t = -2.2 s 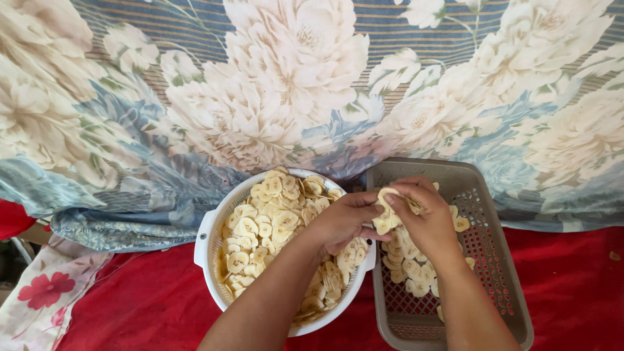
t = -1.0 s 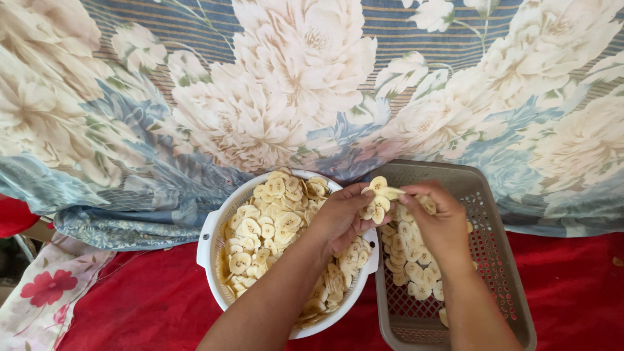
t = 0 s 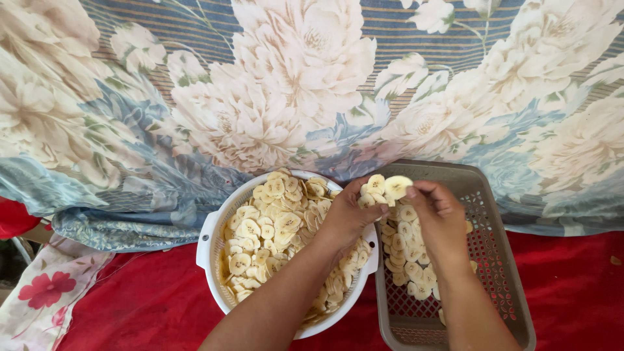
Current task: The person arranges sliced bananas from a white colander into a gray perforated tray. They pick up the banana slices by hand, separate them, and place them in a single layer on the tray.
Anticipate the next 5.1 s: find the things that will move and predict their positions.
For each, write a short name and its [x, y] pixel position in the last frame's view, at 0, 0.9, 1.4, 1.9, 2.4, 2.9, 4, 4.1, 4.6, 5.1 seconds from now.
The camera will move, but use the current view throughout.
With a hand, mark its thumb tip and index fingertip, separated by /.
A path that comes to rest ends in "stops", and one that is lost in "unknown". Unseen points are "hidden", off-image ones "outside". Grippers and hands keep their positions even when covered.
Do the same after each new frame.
clump of banana slices: [376, 192] [373, 196] [358, 180] [383, 208] [381, 212] [375, 196] [371, 187] [371, 186] [373, 190] [367, 185]
left hand: [388, 209]/[379, 182] [374, 197]/[375, 185] [357, 190]/[359, 166] [383, 216]/[392, 198] [381, 219]/[391, 196] [365, 205]/[373, 172] [376, 205]/[363, 164] [376, 204]/[363, 164] [378, 204]/[362, 163] [376, 197]/[357, 157]
right hand: [410, 192]/[410, 186] [397, 205]/[392, 199] [365, 243]/[353, 236] [406, 195]/[402, 190] [418, 196]/[419, 186] [387, 225]/[380, 204] [382, 220]/[381, 199] [382, 219]/[381, 199] [393, 207]/[390, 195] [390, 227]/[380, 215]

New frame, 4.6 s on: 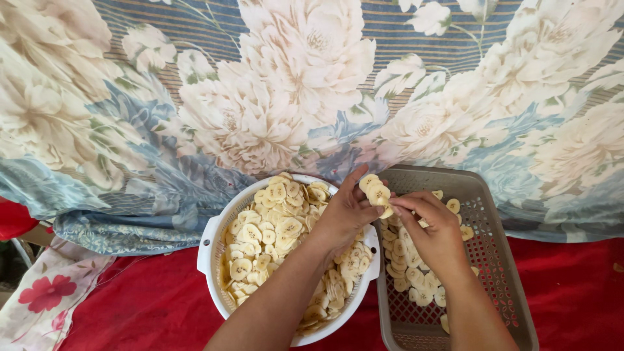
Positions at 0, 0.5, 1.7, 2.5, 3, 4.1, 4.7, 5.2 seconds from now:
clump of banana slices: [376, 193] [371, 188] [386, 191] [381, 190] [378, 196] [389, 205] [385, 190] [422, 208]
left hand: [382, 208]/[366, 167] [379, 200]/[360, 160] [379, 214]/[378, 166] [379, 200]/[374, 168] [369, 196]/[373, 178] [384, 206]/[382, 183] [376, 196]/[375, 164] [408, 220]/[395, 188]
right hand: [396, 211]/[393, 199] [393, 230]/[384, 218] [389, 213]/[393, 192] [427, 203]/[425, 188] [382, 221]/[381, 202] [403, 216]/[402, 193] [469, 197]/[479, 177] [429, 212]/[427, 199]

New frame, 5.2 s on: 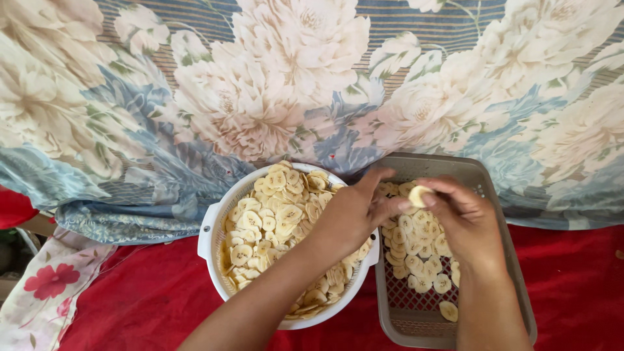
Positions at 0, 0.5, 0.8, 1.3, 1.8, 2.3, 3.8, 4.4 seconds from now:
small stack of banana slices: hidden hidden [358, 218] [384, 193] [381, 196] [372, 190] [385, 193] [387, 189]
left hand: [404, 207]/[391, 176] [332, 276]/[348, 272] [359, 209]/[368, 211] [378, 199]/[393, 187] [373, 200]/[384, 188] [365, 196]/[377, 183] [384, 204]/[384, 182] [381, 207]/[385, 180]
right hand: [427, 200]/[425, 187] [490, 174]/[488, 168] [435, 189]/[435, 176] [388, 204]/[388, 181] [390, 204]/[393, 195] [460, 177]/[462, 168] [388, 196]/[390, 183] [381, 200]/[391, 187]

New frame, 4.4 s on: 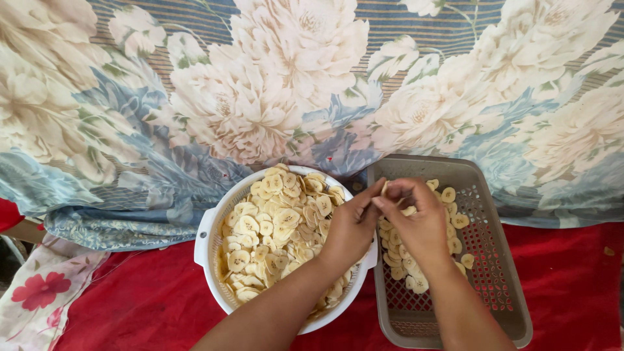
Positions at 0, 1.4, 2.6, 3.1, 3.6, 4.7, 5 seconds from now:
small stack of banana slices: [385, 189] [382, 200] [377, 197] [384, 200] [378, 196] [384, 208] [384, 210]
left hand: [380, 207]/[383, 181] [379, 200]/[384, 187] [372, 199]/[376, 189] [377, 200]/[379, 195] [374, 203]/[375, 187] [381, 214]/[385, 193] [381, 217]/[383, 185]
right hand: [379, 201]/[390, 188] [390, 205]/[388, 190] [424, 188]/[424, 180] [399, 198]/[395, 186] [392, 210]/[389, 189] [392, 204]/[393, 194] [405, 198]/[403, 192]

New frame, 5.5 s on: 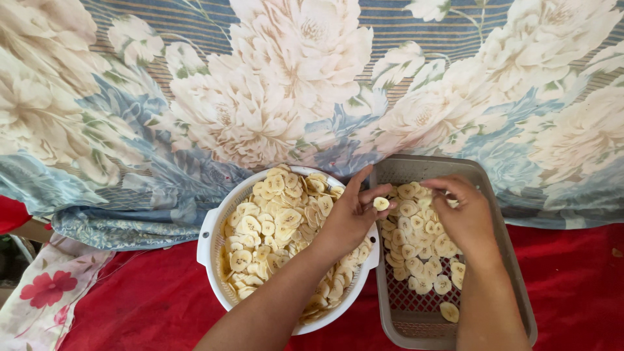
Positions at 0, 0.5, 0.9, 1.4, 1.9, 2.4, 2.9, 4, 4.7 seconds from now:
large clump of banana slices: hidden hidden hidden [303, 219] [305, 190] [382, 220] [385, 220] [384, 226] [371, 197]
left hand: [376, 211]/[369, 167] [341, 185]/[352, 162] [293, 249]/[320, 217] [310, 227]/[327, 210] [293, 178]/[306, 171] [382, 210]/[389, 203] [384, 206]/[394, 207] [378, 206]/[394, 210] [355, 181]/[371, 173]
right hand: [428, 194]/[422, 180] [428, 188]/[423, 190] [446, 180]/[441, 184] [437, 180]/[432, 183] [408, 191]/[405, 186] [394, 201]/[390, 187] [408, 194]/[403, 190] [405, 199]/[400, 188] [378, 207]/[387, 189]

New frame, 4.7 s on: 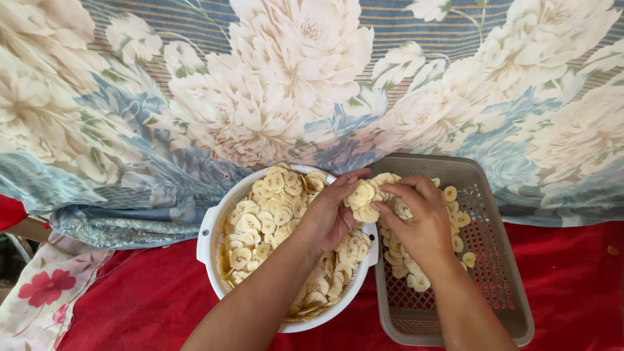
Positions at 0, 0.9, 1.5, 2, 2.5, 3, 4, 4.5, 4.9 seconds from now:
large clump of banana slices: [370, 196] [364, 188] [374, 196] [377, 199] [375, 193] [378, 196] [375, 194] [379, 205] [380, 207]
left hand: [353, 180]/[369, 172] [338, 176]/[359, 166] [357, 199]/[372, 165] [362, 210]/[375, 174] [355, 195]/[364, 167] [360, 193]/[367, 170] [353, 184]/[370, 171] [366, 196]/[374, 174] [367, 196]/[374, 176]
right hand: [376, 206]/[385, 188] [371, 218]/[375, 208] [373, 209]/[375, 184] [373, 215]/[378, 201] [430, 198]/[428, 183] [395, 204]/[397, 186] [369, 212]/[369, 196] [382, 204]/[378, 194] [387, 200]/[384, 193]

